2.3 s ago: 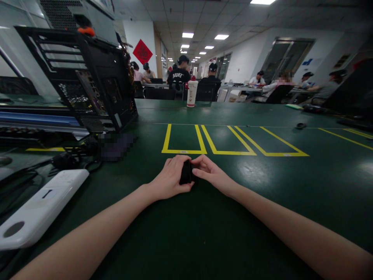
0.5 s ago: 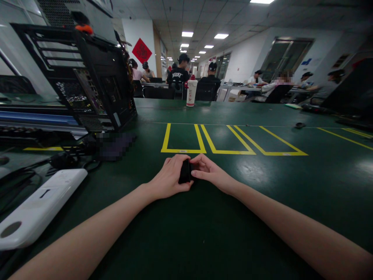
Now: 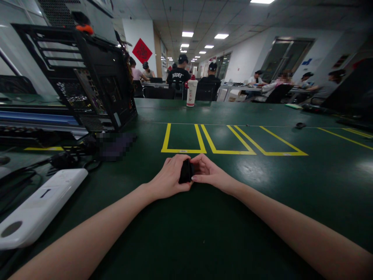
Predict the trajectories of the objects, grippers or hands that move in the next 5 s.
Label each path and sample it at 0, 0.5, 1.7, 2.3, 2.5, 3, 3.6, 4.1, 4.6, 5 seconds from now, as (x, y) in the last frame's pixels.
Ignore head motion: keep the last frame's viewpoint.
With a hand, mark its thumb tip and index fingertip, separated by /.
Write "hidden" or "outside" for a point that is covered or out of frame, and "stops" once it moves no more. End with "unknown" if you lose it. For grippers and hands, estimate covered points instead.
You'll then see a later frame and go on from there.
right hand: (198, 178)/(196, 164) (198, 177)/(196, 165) (198, 174)/(198, 164) (198, 171)/(198, 164) (197, 171)/(196, 162) (197, 172)/(196, 162) (200, 174)/(200, 161) (196, 170)/(194, 166) (197, 172)/(196, 166) (197, 174)/(195, 165)

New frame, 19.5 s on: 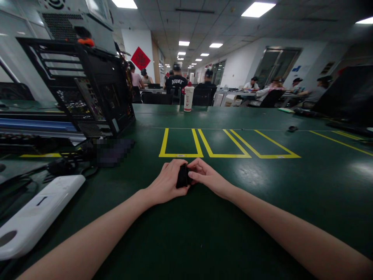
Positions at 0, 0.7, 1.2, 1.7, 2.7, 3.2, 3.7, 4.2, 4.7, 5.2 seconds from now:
left hand: (193, 187)/(195, 166) (193, 187)/(195, 166) (193, 187)/(196, 166) (193, 187)/(195, 165) (192, 187)/(195, 165) (192, 187)/(195, 165) (192, 187)/(194, 166) (192, 187)/(195, 166) (196, 189)/(197, 164) (191, 188)/(190, 156)
right hand: (194, 175)/(194, 169) (193, 178)/(192, 167) (194, 176)/(192, 167) (194, 175)/(192, 167) (195, 174)/(194, 168) (196, 183)/(195, 169) (194, 178)/(193, 170) (193, 179)/(192, 170) (191, 180)/(187, 170) (191, 173)/(189, 169)

